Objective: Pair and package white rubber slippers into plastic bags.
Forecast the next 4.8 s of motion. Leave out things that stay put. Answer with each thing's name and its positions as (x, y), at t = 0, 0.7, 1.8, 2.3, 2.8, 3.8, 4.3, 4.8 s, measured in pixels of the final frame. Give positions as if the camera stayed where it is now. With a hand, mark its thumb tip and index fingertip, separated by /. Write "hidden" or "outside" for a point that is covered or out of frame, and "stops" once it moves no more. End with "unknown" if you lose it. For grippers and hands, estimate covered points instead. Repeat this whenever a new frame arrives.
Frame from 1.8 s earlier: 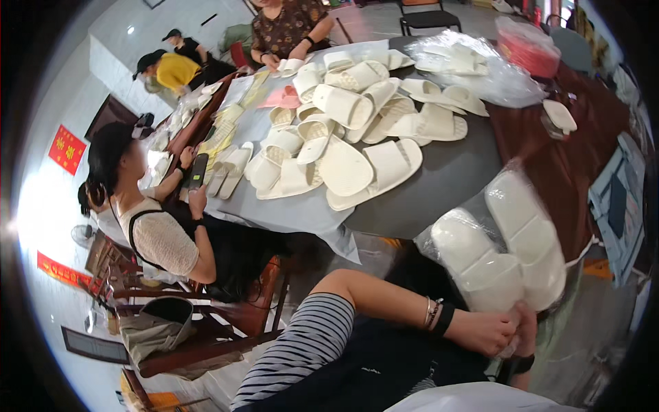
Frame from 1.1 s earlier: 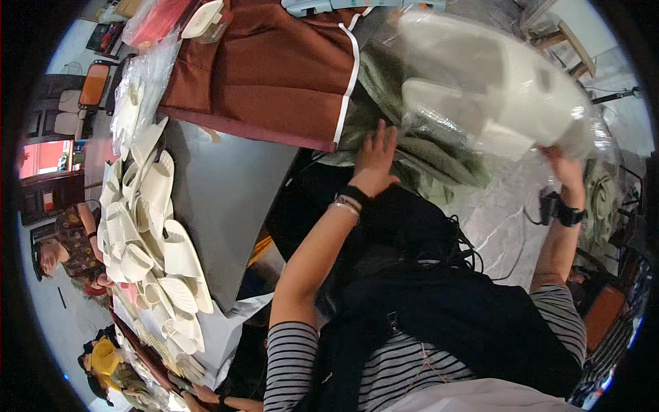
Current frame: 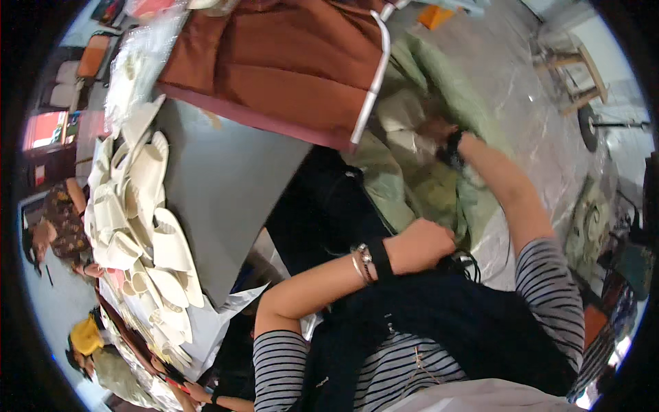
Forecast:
green woven sack: (422, 165) (399, 183) stops
clear plastic bag: hidden hidden (113, 120) (237, 152) (217, 184) (203, 231) (198, 209) (217, 206)
white rubber slipper: (126, 152) (126, 152) (126, 152) (126, 152) (126, 152) (118, 183) (51, 180) (83, 78)
white rubber slipper: (112, 187) (112, 187) (112, 187) (112, 187) (112, 187) hidden (84, 220) (123, 186)
left hand: (435, 253)/(442, 249) (271, 217)/(257, 193) (218, 249)/(201, 239) (230, 224)/(202, 199) (262, 244)/(238, 224) (246, 250)/(240, 242) (240, 247)/(236, 241) (248, 248)/(240, 242)
right hand: (416, 129)/(411, 122) (359, 121)/(358, 121) (134, 103)/(145, 101) (348, 77)/(337, 61) unknown

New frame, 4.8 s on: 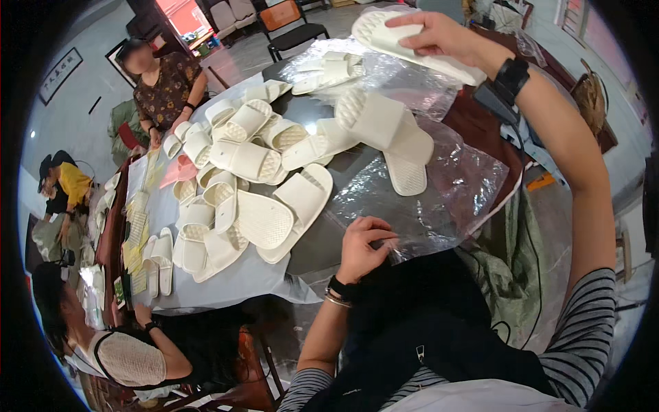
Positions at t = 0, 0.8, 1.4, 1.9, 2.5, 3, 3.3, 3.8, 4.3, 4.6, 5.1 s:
clear plastic bag: (427, 196) (421, 221) (425, 232) (425, 232) (420, 233) (228, 46) (396, 105) (399, 178) (390, 184) (400, 165) (410, 182)
white rubber slipper: (412, 43) (407, 97) (427, 109) (467, 193) (475, 183) (491, 183) (466, 198) (505, 240) (483, 289) (470, 306) (471, 300)
white rubber slipper: (381, 122) (390, 142) (416, 153) (439, 164) (456, 142) (506, 161) (493, 172) (524, 195) (495, 237) (474, 253) (475, 244)
white rubber slipper: (407, 167) (407, 167) (393, 143) (351, 151) stops
left hand: (392, 243)/(392, 234) (387, 259)/(400, 230) (394, 165)/(378, 162) (364, 194)/(362, 166) (381, 264)/(397, 246) (237, 114)/(236, 118) (316, 170)/(318, 155) (404, 248)/(390, 201) (386, 257)/(383, 220) (395, 225)/(393, 217) (413, 235)/(413, 224)
right hand: (402, 47)/(385, 32) (396, 130)/(389, 106) (437, 99)/(430, 87) (476, 154)/(470, 146) (474, 133)/(463, 146) (497, 158)/(502, 173) (474, 187)/(490, 190) (517, 236)/(535, 228) (498, 286)/(518, 268) (481, 307)/(501, 284) (482, 297)/(502, 275)

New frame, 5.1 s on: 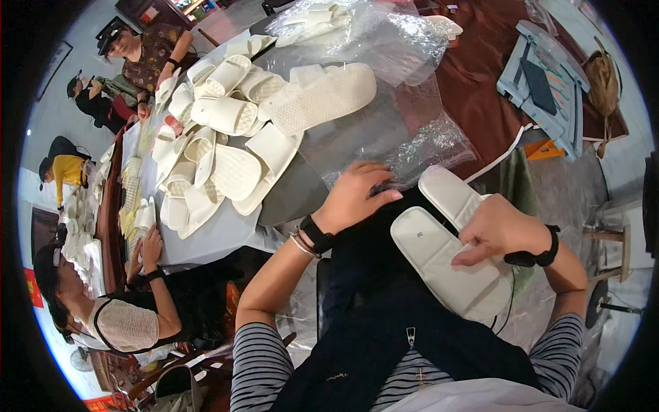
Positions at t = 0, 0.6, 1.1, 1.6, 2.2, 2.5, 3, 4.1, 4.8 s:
clear plastic bag: (386, 129) (387, 121) (397, 150) (401, 118) (392, 104) (381, 104) (381, 104) (381, 104) (363, 105)
white rubber slipper: (449, 266) (451, 255) (449, 235) (437, 212) (424, 188) (419, 187) (420, 186) (404, 189) (419, 181)
white rubber slipper: (456, 203) (460, 190) (443, 177) (445, 151) (436, 139) (429, 137) (431, 139) (413, 139) (409, 113)
white rubber slipper: (324, 98) (324, 98) (324, 98) (324, 98) (324, 98) (325, 93) (323, 97) (274, 82) (274, 82)
white rubber slipper: (299, 82) (299, 82) (299, 82) (299, 82) (299, 82) (299, 82) (292, 77) (167, 136) (196, 102)
left hand: (388, 187)/(390, 175) (379, 179)/(383, 163) (377, 177)/(384, 156) (388, 170)/(393, 163) (363, 103)/(368, 65) (350, 108)/(340, 73) (293, 114)/(265, 91) (227, 143)/(224, 138) (382, 177)/(401, 142)
right hand: (459, 264)/(486, 243) (464, 252)/(493, 233) (460, 219)/(476, 216) (435, 202)/(463, 189) (425, 182)/(448, 171) (420, 181)/(445, 168) (425, 181)/(444, 170) (424, 179)/(443, 170) (424, 192)/(434, 159)

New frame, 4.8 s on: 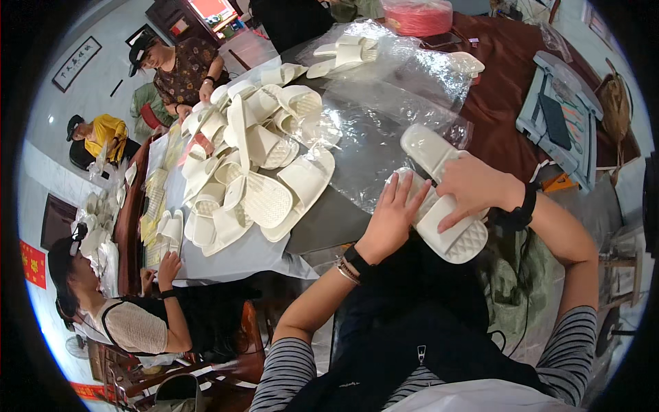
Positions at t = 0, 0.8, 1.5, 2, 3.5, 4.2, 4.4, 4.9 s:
clear plastic bag: (391, 144) (394, 148) (416, 164) (406, 164) (412, 181) (409, 179) (402, 186) (411, 211)
white rubber slipper: (441, 218) (426, 193) (409, 185) (422, 191) (376, 178) (376, 178) (364, 187) (392, 221)
white rubber slipper: (435, 154) (434, 145) (436, 152) (441, 164) (383, 149) (383, 149) (398, 167) (445, 192)
left hand: (405, 214)/(426, 181) (402, 191)/(419, 170) (464, 253)/(487, 239) (425, 200)/(423, 182) (408, 273)/(430, 232) (384, 241)/(380, 236) (351, 240)/(354, 242) (373, 251)/(383, 260)
right hand: (444, 230)/(455, 198) (459, 195)/(461, 175) (453, 194)/(457, 184) (457, 195)/(463, 184) (466, 209)/(456, 202) (495, 186)/(487, 173) (501, 234)/(488, 218) (483, 230)/(483, 222)

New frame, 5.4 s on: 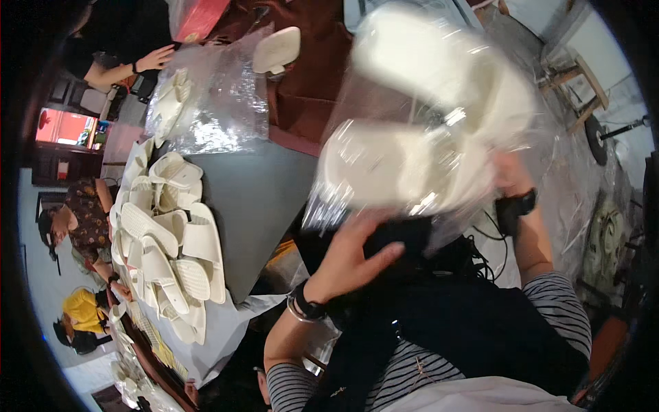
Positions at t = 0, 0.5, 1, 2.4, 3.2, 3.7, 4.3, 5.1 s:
green woven sack: (438, 182) (454, 151) (411, 191) (435, 193) stops
clear plastic bag: (427, 124) (438, 176) (438, 134) hidden hidden hidden hidden hidden
white rubber slipper: (402, 167) (437, 165) (433, 136) hidden hidden hidden hidden hidden
white rubber slipper: (443, 72) (447, 104) (448, 119) hidden hidden hidden hidden hidden
white rubber slipper: (149, 229) (149, 229) (149, 229) (149, 229) (149, 229) (149, 229) (147, 230) (97, 126)
clear plastic bag: hidden hidden hidden (259, 94) (354, 114) (295, 150) (257, 129) (284, 159)
left hand: (398, 249)/(395, 212) (416, 212)/(418, 209) (414, 253)/(410, 247) (241, 131)/(237, 129) (323, 206)/(308, 174) (330, 219)/(302, 193) (299, 203)/(282, 184) (306, 200)/(286, 184)
right hand: (478, 166)/(470, 148) (454, 176)/(445, 156) (445, 129)/(446, 123) (296, 96)/(288, 98) (452, 50)/(440, 38) (288, 13)/(259, 8) (162, 252)/(163, 210) (78, 125)/(83, 128)

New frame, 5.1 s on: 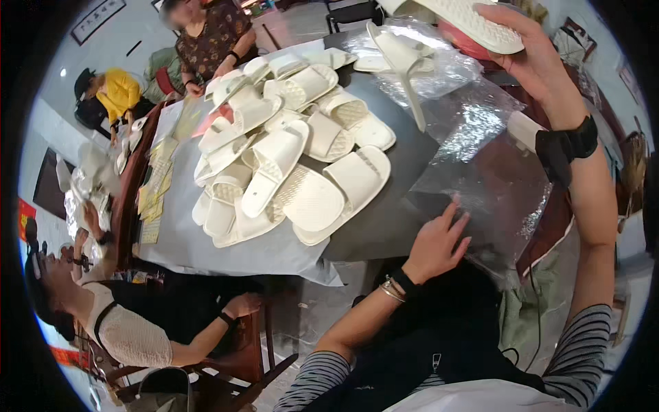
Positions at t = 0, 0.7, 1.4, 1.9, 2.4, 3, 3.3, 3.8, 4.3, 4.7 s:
white rubber slipper: (463, 19) (444, 150) (489, 164) (520, 267) (575, 259) (498, 257) (481, 230) (454, 196) (454, 198) (445, 236)
white rubber slipper: (399, 67) (398, 163) (478, 189) (537, 214) (577, 207) (522, 217) (513, 197) (484, 161) (485, 174) (484, 219)
clear plastic bag: (484, 201) (496, 225) (464, 219) (488, 209) (477, 207) (497, 209) (491, 197) (478, 214) (478, 225) (457, 224)
left hand: (467, 240)/(466, 216) (464, 239)/(464, 224) (456, 233)/(464, 205) (442, 207)/(462, 194) (414, 266)/(443, 224) (476, 275)/(513, 245) (494, 304)/(535, 284) (468, 293)/(498, 272) (445, 288)/(462, 270) (420, 268)/(426, 279)
right hand: (482, 3)/outside (420, 161)/(429, 151) (501, 144)/(491, 142) (532, 247)/(535, 233) (576, 244)/(574, 232) (518, 248)/(519, 238) (498, 226)/(505, 216) (473, 189)/(476, 167) (566, 248)/(561, 223) (524, 234)/(526, 233)

